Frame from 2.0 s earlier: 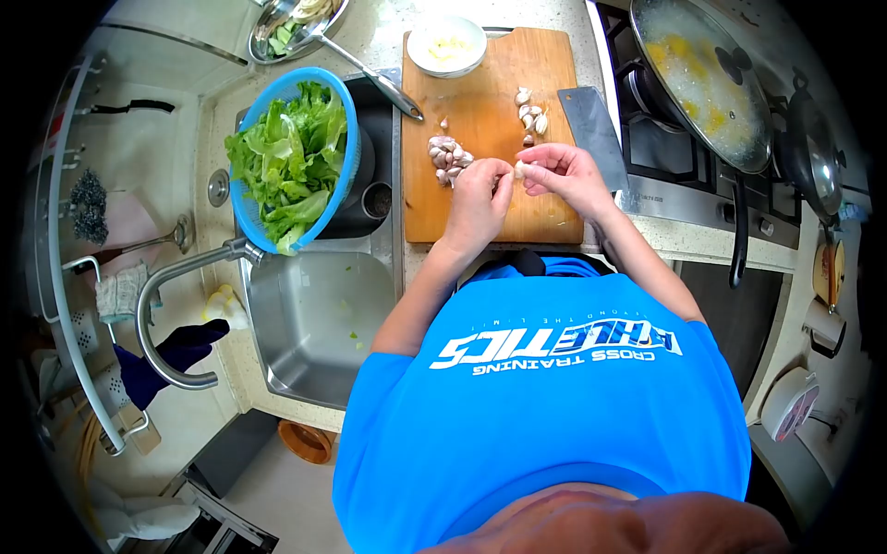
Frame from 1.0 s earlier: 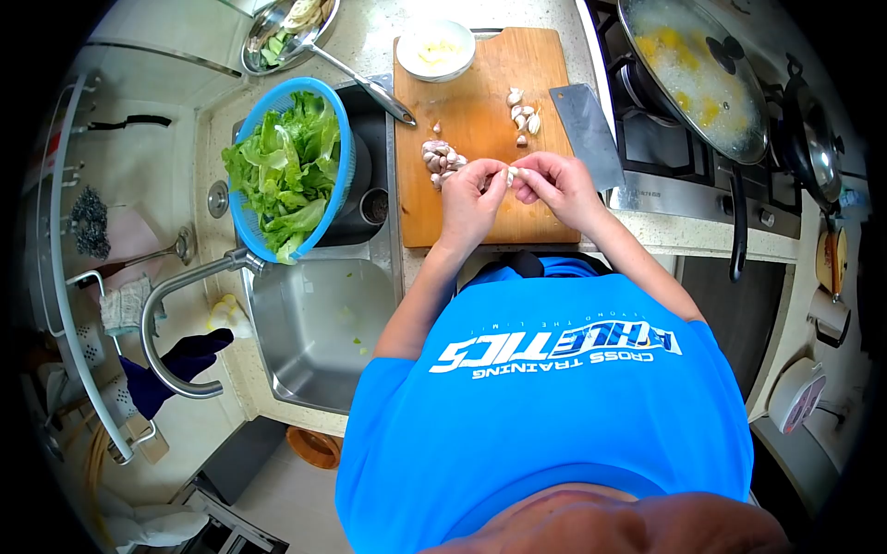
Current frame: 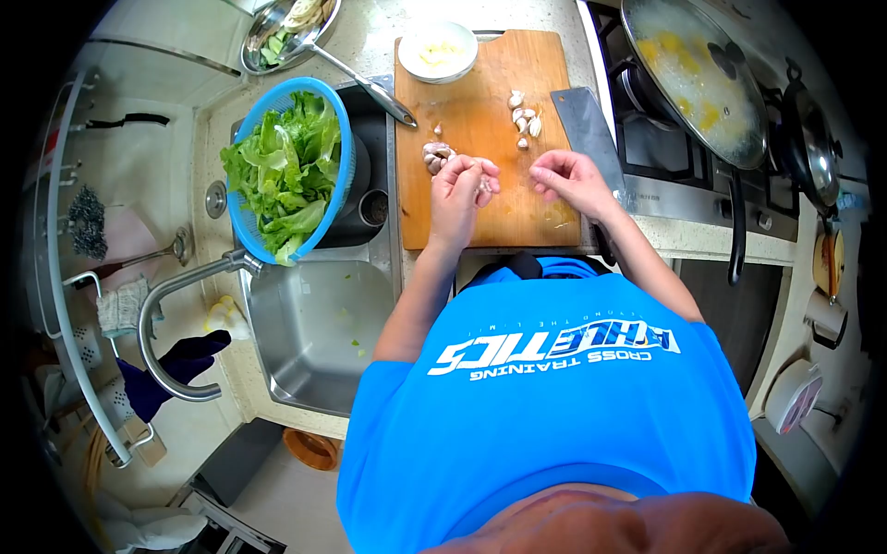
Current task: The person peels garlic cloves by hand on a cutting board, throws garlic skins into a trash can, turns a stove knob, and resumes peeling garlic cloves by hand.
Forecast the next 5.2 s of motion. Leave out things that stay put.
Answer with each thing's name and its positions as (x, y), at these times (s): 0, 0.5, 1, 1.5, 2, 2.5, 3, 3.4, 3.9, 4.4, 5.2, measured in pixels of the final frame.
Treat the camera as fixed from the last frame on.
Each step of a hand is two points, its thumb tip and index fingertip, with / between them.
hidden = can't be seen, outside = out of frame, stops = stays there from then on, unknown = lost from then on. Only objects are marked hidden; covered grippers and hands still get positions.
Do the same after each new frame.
small garlic clove: (523, 143) (520, 152) (517, 164) (521, 166) (521, 166) (519, 168) (507, 178) (500, 181) (490, 174) (500, 168) (501, 175)
left hand: (482, 167)/(480, 171) (509, 167)/(510, 164) (518, 168)/(513, 160) (515, 171)/(517, 166) (515, 169)/(510, 161) (512, 170)/(512, 164) (497, 181)/(502, 173) (493, 185)/(501, 173) (487, 172)/(487, 165) stops
right hand: (533, 173)/(528, 171) (526, 161)/(528, 155) (525, 160)/(521, 160) (526, 171)/(523, 166) (529, 166)/(520, 165) (530, 168)/(520, 170) (520, 174)/(513, 176) (517, 173)/(506, 179) (501, 169)/(497, 173) (507, 158)/(500, 175) (510, 168)/(502, 169)

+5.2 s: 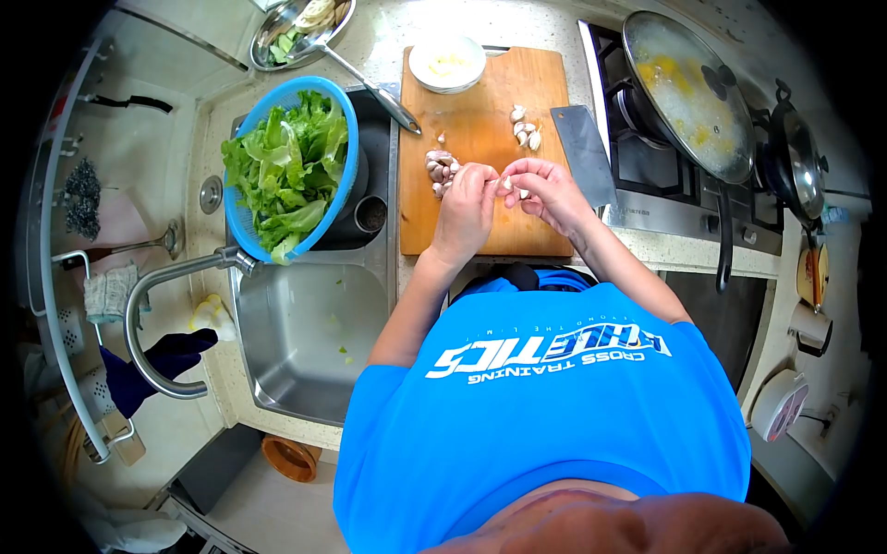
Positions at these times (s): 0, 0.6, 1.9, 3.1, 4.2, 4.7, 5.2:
plump garlic clove: (534, 140) (534, 140) (518, 167) (514, 167) (512, 174) hidden hidden
bunch of papery garlic skins: hidden hidden (490, 174) (491, 172) (497, 174) (475, 196) (479, 223)
left hand: (494, 182)/(493, 178) (490, 180)/(489, 181) (510, 167)/(511, 169) (504, 169)/(508, 166) (495, 170)/(504, 170) (466, 174)/(476, 182) (489, 222)/(486, 215)
right hand: (513, 177)/(505, 177) (518, 183)/(510, 179) (524, 177)/(531, 165) (524, 168)/(522, 179) (515, 179)/(506, 171) (517, 200)/(526, 203) (506, 224)/(505, 218)

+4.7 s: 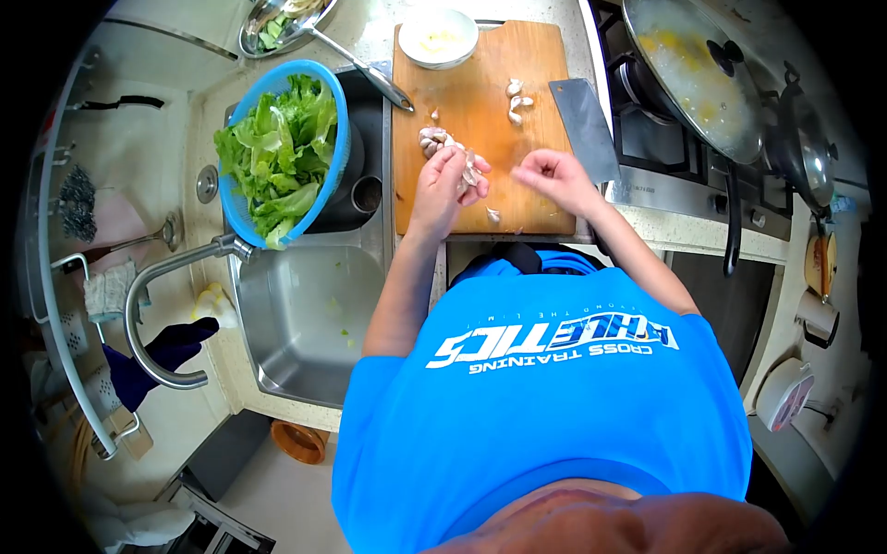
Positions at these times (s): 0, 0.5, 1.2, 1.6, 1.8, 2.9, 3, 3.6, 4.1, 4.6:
garlic clove: (516, 118) (516, 118) (516, 118) (516, 118) (516, 118) (516, 146) (518, 147) (517, 153) (512, 152) (510, 147)
bunch of papery garlic skins: (468, 173) (475, 201) (467, 199) (490, 204) (503, 202) (488, 154) (488, 157) (482, 160) hidden hidden
left hand: (459, 151)/(470, 158) (486, 200)/(482, 192) (466, 181)/(470, 183) (485, 192)/(494, 194) (508, 183)/(519, 186) (507, 151)/(508, 145) (507, 153)/(508, 147) (504, 156)/(508, 155) (500, 151)/(504, 150) (495, 148)/(503, 148)
right hand: (514, 176)/(523, 179) (503, 201)/(502, 195) (526, 230)/(523, 222) (526, 195)/(533, 194) (507, 185)/(513, 179) (523, 154)/(525, 142) (522, 152)/(524, 143) (523, 156)/(527, 148) (519, 157)/(524, 152) (514, 157)/(510, 143)

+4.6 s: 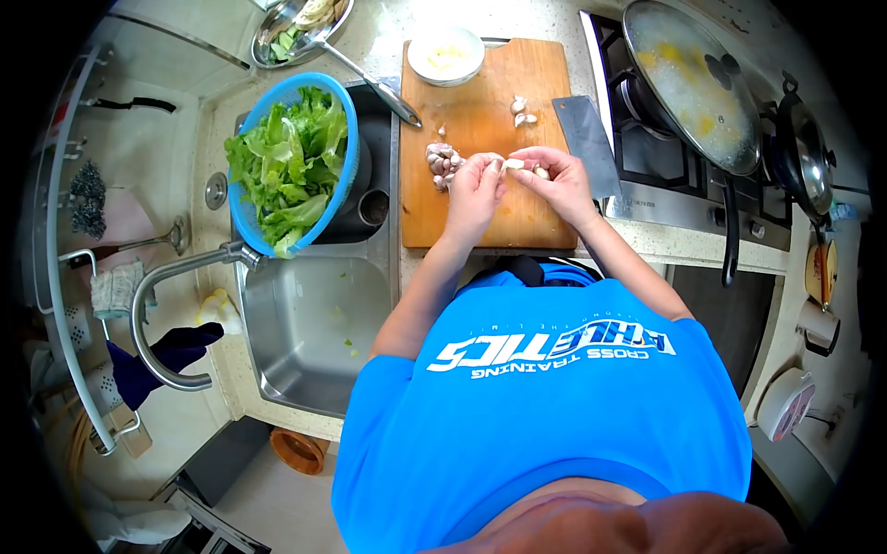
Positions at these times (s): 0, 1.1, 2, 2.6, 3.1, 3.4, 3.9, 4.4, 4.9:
small garlic clove: (531, 119) (531, 119) (521, 155) (522, 162) (524, 167) (524, 168) (520, 172) (528, 159) (526, 166)
left hand: (500, 165)/(508, 164) (488, 157)/(489, 160) (515, 160)/(514, 154) (512, 164)/(509, 163) (518, 172)/(515, 168) (515, 172)/(514, 166) (518, 174)/(518, 174) (514, 169)/(515, 168) (518, 179)/(522, 172)
right hand: (518, 173)/(515, 159) (548, 136)/(538, 133) (528, 159)/(530, 156) (530, 162)/(523, 163) (530, 171)/(530, 170) (530, 175)/(533, 173) (530, 173)/(523, 169) (537, 160)/(528, 153) (537, 165)/(532, 160)

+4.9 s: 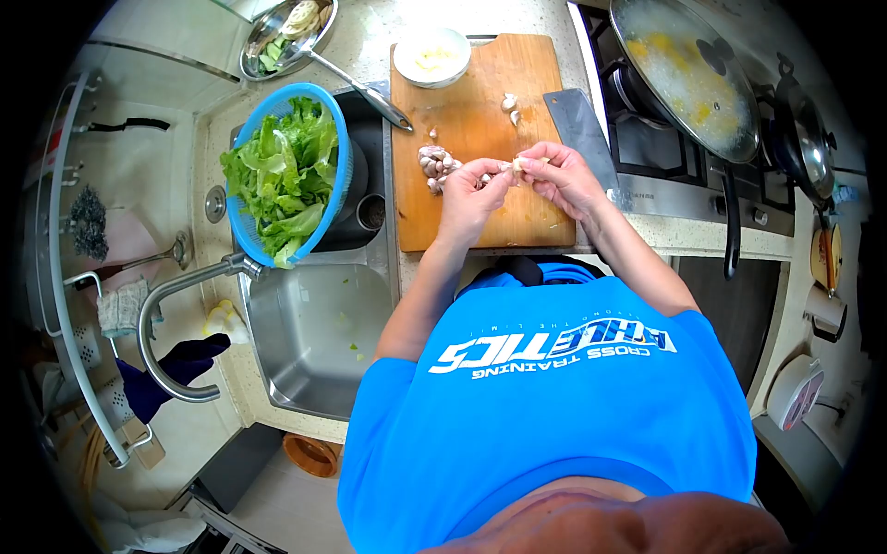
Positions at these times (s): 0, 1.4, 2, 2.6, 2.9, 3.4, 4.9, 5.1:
large garlic clove: (509, 101) (510, 102) (499, 128) (500, 141) (501, 142) (496, 154) stops
bunch of papery garlic skins: (484, 180) (476, 166) (475, 145) (477, 154) stops
left hand: (510, 178)/(513, 172) (491, 161)/(488, 173) (494, 138)/(497, 136) (498, 147)/(501, 147) (495, 148)/(497, 144) (495, 156)/(489, 145) (490, 164)/(492, 146) (488, 165)/(492, 145)
right hand: (529, 163)/(524, 159) (517, 101)/(516, 94) (507, 128)/(512, 134) (507, 147)/(511, 152) (508, 153)/(512, 158) (508, 161)/(510, 166) stops

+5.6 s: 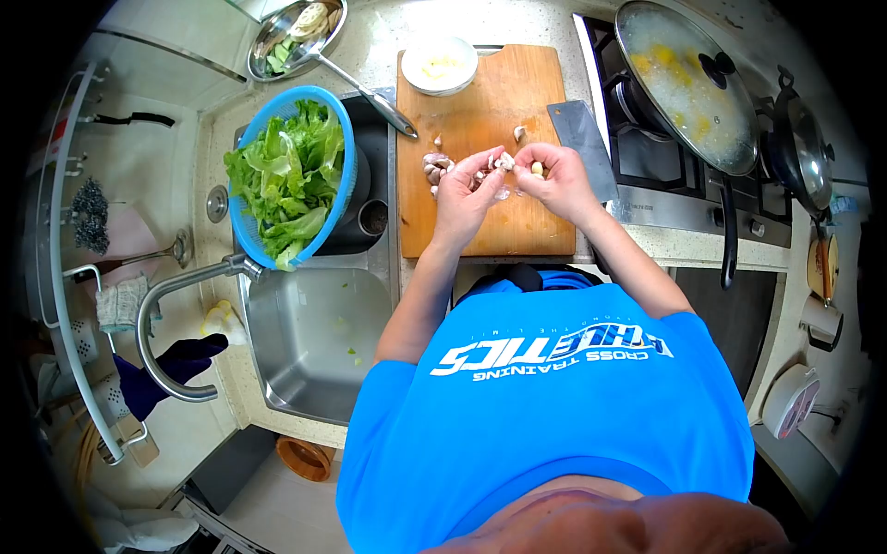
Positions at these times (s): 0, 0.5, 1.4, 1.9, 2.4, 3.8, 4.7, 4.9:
slender garlic clove: (518, 133) (518, 133) (518, 133) (518, 133) (518, 133) (508, 149) (517, 169) (516, 167)
left hand: (502, 171)/(502, 150) (504, 175)/(504, 159) (501, 171)/(507, 165) (497, 174)/(503, 172) (500, 174)/(504, 171) (504, 163)/(504, 159) (507, 172)/(510, 168) (511, 175)/(514, 173)
right hand: (516, 169)/(519, 171) (516, 178)/(521, 177) (514, 175)/(517, 175) (518, 180)/(517, 176) (515, 180)/(501, 171) (515, 153)/(521, 151) (520, 175)/(527, 170) (520, 176)/(527, 169)

